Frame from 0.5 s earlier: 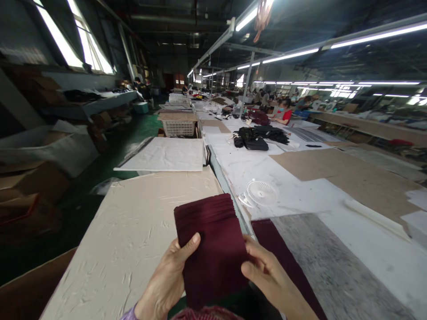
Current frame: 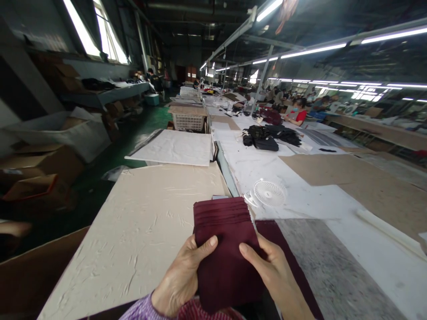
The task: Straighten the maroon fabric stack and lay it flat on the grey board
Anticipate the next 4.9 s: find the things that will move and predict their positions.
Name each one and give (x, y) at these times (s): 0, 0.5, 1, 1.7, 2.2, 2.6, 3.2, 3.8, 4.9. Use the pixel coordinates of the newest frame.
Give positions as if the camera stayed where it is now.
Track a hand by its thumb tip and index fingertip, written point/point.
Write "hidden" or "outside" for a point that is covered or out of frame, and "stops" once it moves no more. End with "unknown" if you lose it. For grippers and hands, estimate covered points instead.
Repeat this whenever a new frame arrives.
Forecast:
maroon fabric stack: (227, 253) (222, 261) (218, 267) (219, 262) (218, 257) (217, 252) (216, 250) (216, 256) (210, 262)
left hand: (219, 239)/(223, 231) (199, 223)/(221, 225) (215, 255)/(216, 242) (202, 229)/(215, 229) (203, 224)/(215, 221) (200, 219)/(213, 216) (204, 247)/(207, 228) (196, 221)/(216, 222) (207, 248)/(212, 236)
right hand: (240, 242)/(232, 225) (239, 249)/(231, 231) (240, 254)/(244, 233) (233, 247)/(229, 228) (234, 242)/(228, 226) (231, 241)/(225, 227) (228, 233)/(222, 221) (228, 239)/(224, 223) (222, 249)/(224, 237)

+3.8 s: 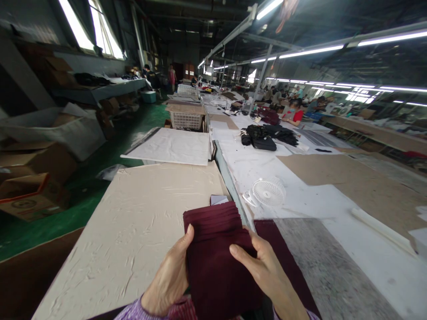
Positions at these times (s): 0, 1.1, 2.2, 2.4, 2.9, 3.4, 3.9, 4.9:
maroon fabric stack: (220, 260) (213, 266) (205, 254) (211, 260) (213, 258) (211, 260) (208, 262) (208, 264)
left hand: (198, 224)/(218, 224) (210, 252)/(215, 239) (201, 241)/(203, 233) (208, 248)/(210, 236) (205, 243)/(208, 236) (181, 221)/(204, 216) (204, 247)/(207, 233) (181, 221)/(199, 218)
right hand: (232, 242)/(227, 225) (226, 252)/(228, 240) unknown

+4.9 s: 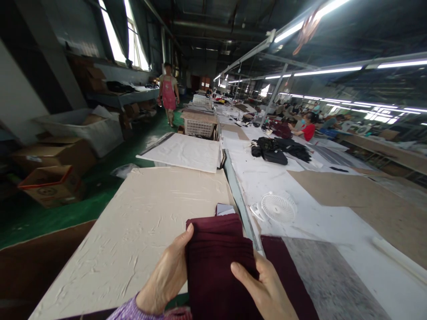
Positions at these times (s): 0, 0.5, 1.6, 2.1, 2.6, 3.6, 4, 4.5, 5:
maroon fabric stack: (220, 270) (218, 267) (218, 269) (215, 267) (211, 262) (224, 271) (224, 275) (231, 277) outside
left hand: (196, 224)/(213, 224) (194, 222)/(211, 220) (213, 254)/(214, 245) (209, 250)/(209, 245) (207, 248)/(206, 239) (219, 258)/(220, 245) (219, 263)/(219, 252) (225, 257)/(226, 249) outside
right hand: (233, 258)/(227, 237) (235, 259)/(227, 242) (234, 259)/(237, 235) (238, 264)/(231, 244) (233, 260)/(225, 264) (241, 248)/(236, 246) (242, 249)/(236, 238) (254, 267)/(254, 240) outside

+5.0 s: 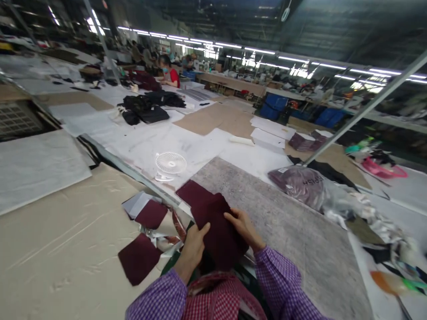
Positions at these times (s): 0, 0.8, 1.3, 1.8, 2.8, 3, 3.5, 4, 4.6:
maroon fabric stack: (220, 231) (235, 227) stops
left hand: (218, 224)/(217, 220) (225, 227)/(227, 232) (227, 228)/(229, 235) (227, 235)/(226, 242) (221, 235)/(228, 229) (218, 233)/(225, 223) (217, 235)/(228, 227) (218, 238)/(229, 232) (217, 236)/(227, 225)
right hand: (224, 214)/(222, 217) (234, 213)/(237, 216) (234, 214)/(237, 215) (236, 214)/(240, 213) (234, 217)/(231, 212) (234, 218)/(230, 215) (237, 230)/(234, 224) (245, 229)/(242, 226) (239, 211)/(238, 207)

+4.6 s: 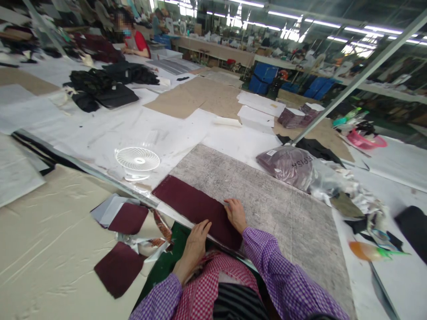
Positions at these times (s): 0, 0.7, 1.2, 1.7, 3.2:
right hand: (224, 206)/(223, 202) (220, 208)/(221, 204) (226, 212)/(226, 207) (232, 216)/(235, 215) (229, 228)/(235, 214)

